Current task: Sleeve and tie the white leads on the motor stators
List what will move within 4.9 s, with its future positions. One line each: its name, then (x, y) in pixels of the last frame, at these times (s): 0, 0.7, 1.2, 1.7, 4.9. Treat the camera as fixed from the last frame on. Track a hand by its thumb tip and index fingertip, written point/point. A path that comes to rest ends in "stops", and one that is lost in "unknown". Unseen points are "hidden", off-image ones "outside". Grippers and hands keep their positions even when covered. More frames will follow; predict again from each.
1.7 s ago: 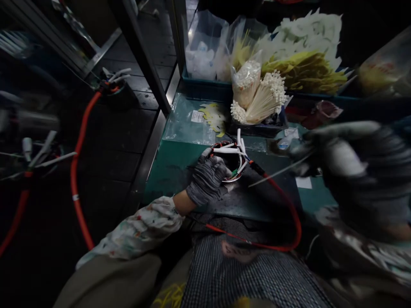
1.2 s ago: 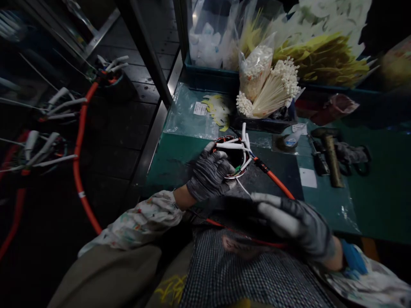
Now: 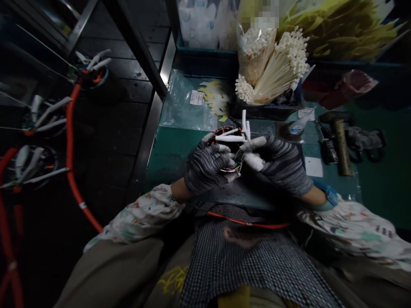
left hand: (236, 170)/(230, 168) (236, 170)/(231, 166) (239, 167)/(231, 165) (217, 163)/(226, 161) (227, 174)/(222, 165)
right hand: (246, 155)/(241, 154) (240, 170)/(236, 168) (221, 158)/(223, 158) (235, 145)/(229, 124) (283, 201)/(254, 199)

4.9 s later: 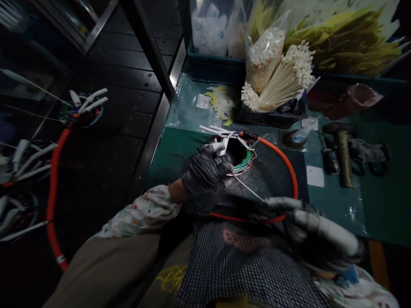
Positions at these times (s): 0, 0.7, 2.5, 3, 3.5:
motor stator with white leads and orange cable: (234, 155) (229, 155) (240, 152) (235, 155) (248, 175)
white cable tie: (249, 189) (234, 178) hidden hidden hidden
small white glue bottle: (299, 136) (299, 136) (296, 129) (257, 183) (252, 202)
left hand: (228, 178)/(223, 168) (233, 177)/(231, 170) (228, 147)/(231, 138) (234, 147)/(233, 132) (238, 186)/(247, 159)
right hand: (282, 207)/(253, 203) (237, 160)/(233, 156) (293, 131)/(298, 129) (256, 188)/(259, 179) (242, 205)/(241, 194)

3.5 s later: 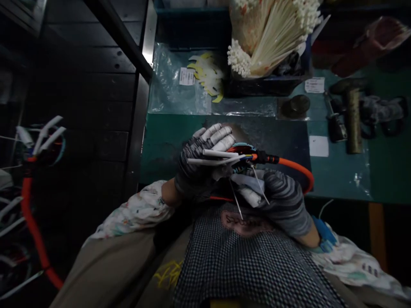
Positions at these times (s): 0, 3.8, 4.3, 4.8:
motor stator with white leads and orange cable: (228, 158) outside stops
small white glue bottle: (249, 182) (302, 106) stops
right hand: (239, 186)/(237, 176) (219, 133)/(211, 121) unknown

